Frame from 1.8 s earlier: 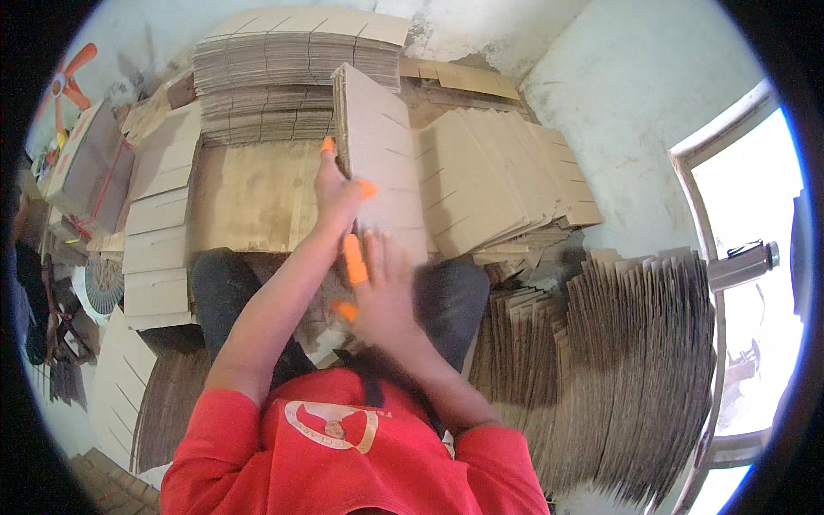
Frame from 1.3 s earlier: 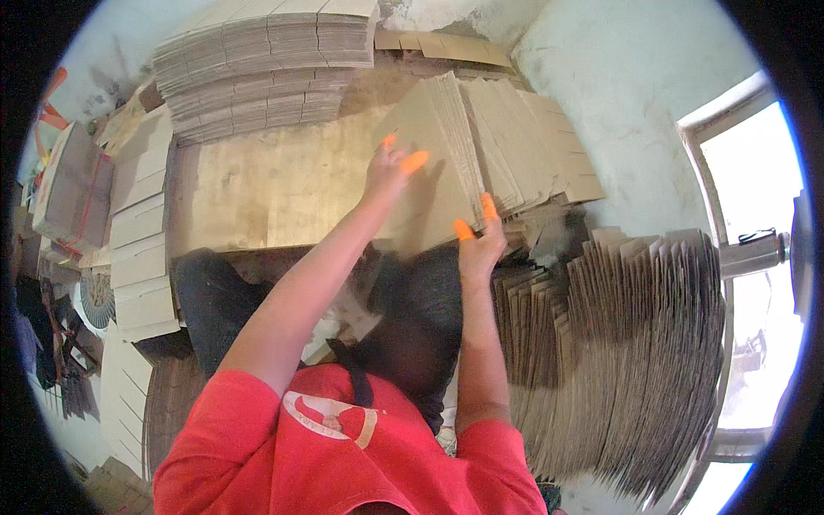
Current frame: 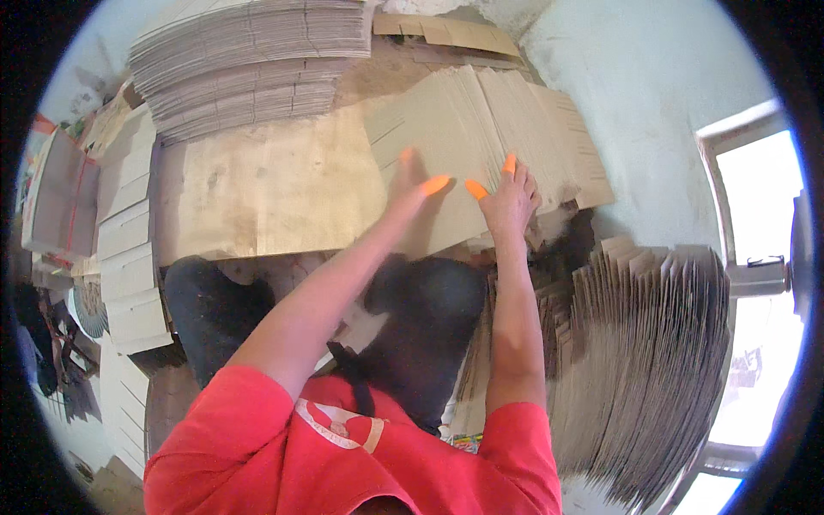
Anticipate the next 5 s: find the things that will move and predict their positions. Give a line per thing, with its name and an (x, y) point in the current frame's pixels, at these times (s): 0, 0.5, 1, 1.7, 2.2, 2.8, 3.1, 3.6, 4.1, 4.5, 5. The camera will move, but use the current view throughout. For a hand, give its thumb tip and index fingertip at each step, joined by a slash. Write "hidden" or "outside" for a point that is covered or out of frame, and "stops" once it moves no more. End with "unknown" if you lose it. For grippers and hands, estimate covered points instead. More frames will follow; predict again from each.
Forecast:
bunch of short slotted cardboard sheets: (435, 161) (448, 150) (451, 156) stops
flattened cardboard divider assembly: (127, 225) (127, 225) (127, 225) (127, 225) (127, 225) (127, 225) (127, 225) (127, 225) (127, 225) (124, 228) (112, 246)
left hand: (444, 175)/(413, 147) (457, 205)/(432, 189) (442, 218)/(433, 215) (239, 239)/(282, 167) (218, 358)/(253, 251) (212, 360)/(209, 290) (127, 394)/(124, 373) (158, 319)/(164, 307) (169, 341)/(163, 341) (177, 222)/(172, 195) (148, 205)/(147, 184)
right hand: (482, 180)/(521, 158) (478, 164)/(518, 142) (469, 154)/(504, 135) (403, 152)/(374, 159) (264, 277)/(200, 276) (264, 287)/(234, 279) (397, 254)/(351, 193) (375, 222)/(349, 212) (360, 217)/(340, 212) (291, 206)/(283, 210) (278, 213)/(272, 213)

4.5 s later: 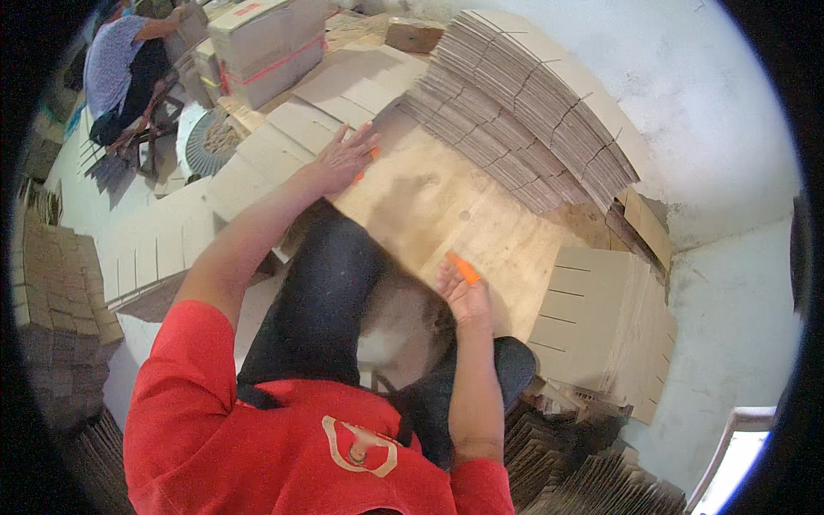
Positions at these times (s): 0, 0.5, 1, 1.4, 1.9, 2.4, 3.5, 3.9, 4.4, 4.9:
flattened cardboard divider assembly: (306, 129) (273, 127) (280, 133) stops
left hand: (359, 176)/(375, 153) (336, 133)/(348, 116) (351, 297)/(354, 239) (373, 370)/(405, 340) (377, 369)/(398, 343) (381, 358)/(399, 336) (374, 367)/(382, 357) (376, 366)/(385, 357) (381, 328)/(378, 273) (362, 293)/(366, 261)
right hand: (466, 260)/(452, 254) (462, 261)/(452, 253) (466, 259)/(457, 250) (436, 290)/(440, 275) (422, 303)/(421, 297) (428, 329)/(428, 307) (419, 298)/(410, 293) (416, 302)/(413, 293) (470, 278)/(475, 251) (380, 254)/(369, 219)

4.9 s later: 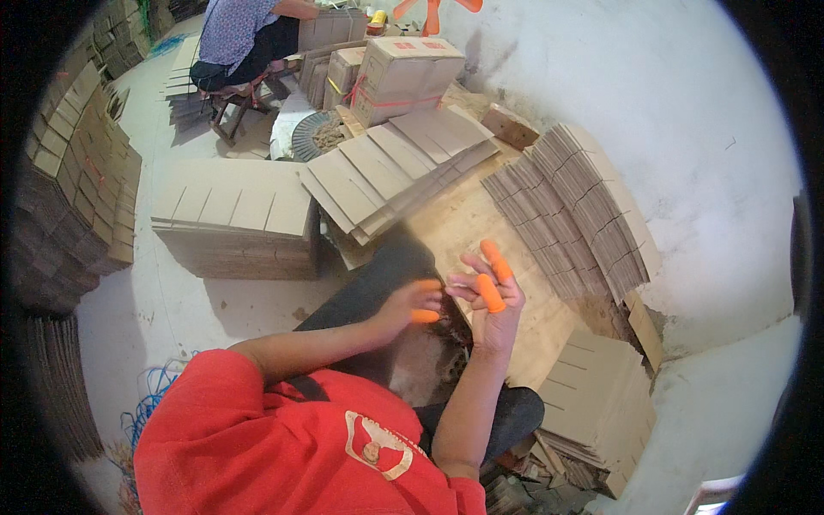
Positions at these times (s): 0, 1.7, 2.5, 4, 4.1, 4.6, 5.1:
short slotted cardboard sheet: hidden hidden hidden (577, 383) (577, 383) (615, 390) (674, 385)
left hand: (431, 310)/(440, 287) (444, 332)/(448, 337) (429, 364)/(436, 360) (333, 268)/(341, 263) (345, 271)/(355, 264) (388, 317)/(395, 269) (428, 298)/(439, 265)
right hand: (493, 271)/(480, 248) (453, 321)/(443, 309) (468, 323)/(452, 313) (592, 402)/(619, 398) (587, 415)/(607, 409) (623, 421)/(636, 417) (656, 444)/(662, 439)

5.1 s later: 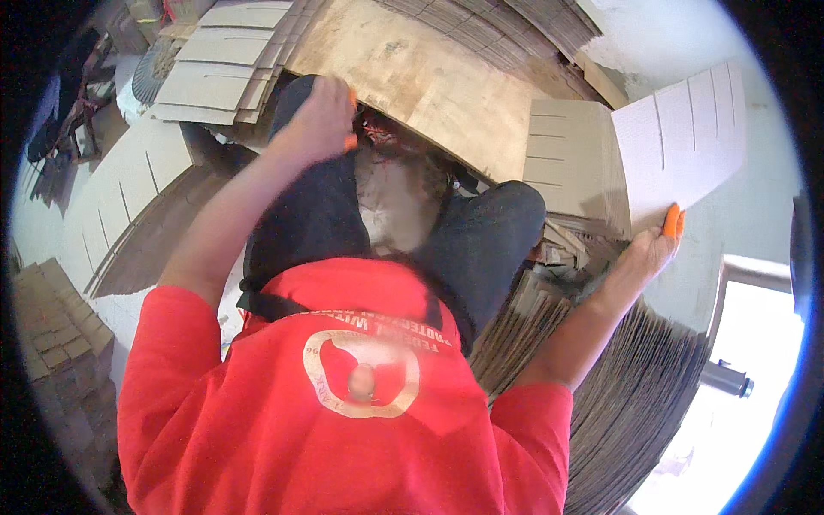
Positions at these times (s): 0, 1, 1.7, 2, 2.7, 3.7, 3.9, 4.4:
short slotted cardboard sheet: (678, 148) outside (561, 75) (628, 102) (571, 70) (619, 37) (572, 12) (596, 47)
right hand: (676, 213)/(679, 207) (619, 67)/(616, 56) (588, 116)/(587, 106) (606, 124)/(595, 100) (592, 116)/(597, 99) (646, 94)/(637, 82) (599, 66)/(592, 63) (610, 96)/(602, 96)

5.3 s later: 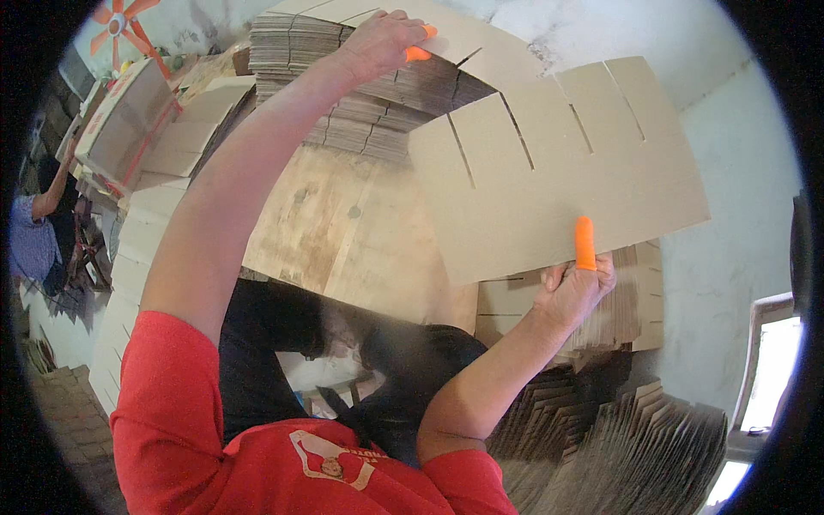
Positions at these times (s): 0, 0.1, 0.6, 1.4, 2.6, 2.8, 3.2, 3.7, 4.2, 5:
short slotted cardboard sheet: (560, 174) (553, 169) (584, 155) (582, 146) (564, 141) (565, 136) (571, 138) (568, 134) (557, 144) (542, 139)
long slotted cardboard strip: (412, 26) (410, 16) (354, 44) (338, 116) (391, 200) (385, 199) (382, 196) (378, 212) (366, 277) (359, 268)
long slotted cardboard strip: hidden hidden hidden (351, 21) (379, 21) (376, 13) (342, 59) (344, 90) (320, 157) (375, 202)
left hand: (413, 53)/(424, 38) (409, 36)/(425, 24) (430, 72)/(438, 60) (408, 160)/(418, 140) (431, 34)/(427, 15) (455, 20)/(443, 15) (423, 84)/(432, 67) (427, 108)/(423, 94) (411, 193)/(417, 179) (425, 57)/(435, 22)
right hand: (584, 226)/(578, 237) (583, 222)/(575, 233) (573, 221)/(565, 249) (557, 210)/(551, 241) (521, 219)/(513, 224) (507, 212)/(511, 235) (515, 212)/(513, 231) (523, 208)/(510, 227) (521, 205)/(508, 212) (497, 193)/(491, 205)

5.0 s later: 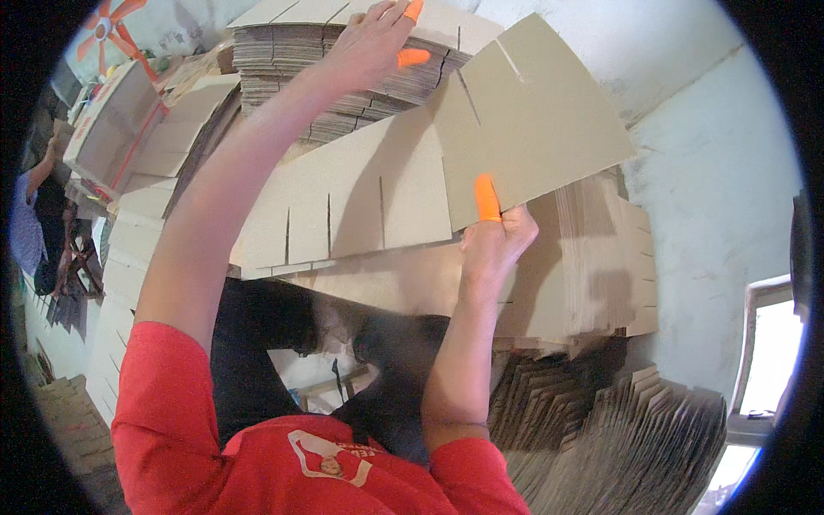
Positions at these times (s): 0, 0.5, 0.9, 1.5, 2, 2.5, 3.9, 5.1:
short slotted cardboard sheet: (528, 126) (532, 131) (533, 126) (535, 128) (504, 106) (495, 117) (509, 126) (458, 144)
long slotted cardboard strip: (348, 260) (338, 267) (336, 266) (335, 267) (370, 264) (381, 289) (389, 281) (397, 322)
long slotted cardboard strip: (360, 193) (369, 189) (366, 187) (371, 187) (365, 198) (372, 246) (393, 270) (385, 307)
long slotted cardboard strip: (360, 15) (363, 24) (344, 22) (338, 41) (314, 92) (322, 123) (380, 217) (365, 297)
long slotted cardboard strip: hidden hidden hidden hidden hidden (347, 18) (340, 28) (374, 205)
left hand: (409, 49)/(419, 14) (421, 32)/(397, 31) (417, 23)/(396, 24) (407, 59)/(423, 43) (387, 85)/(400, 61) (385, 137)/(401, 111) (379, 46)/(408, 23) (323, 324)/(318, 238)
right hand: (484, 182)/(479, 193) (491, 196)/(481, 198) (491, 197)/(483, 203) (496, 191)/(487, 191) (470, 190)/(478, 190) (476, 186)/(491, 194) (501, 201)/(495, 210) (477, 194)/(485, 140)

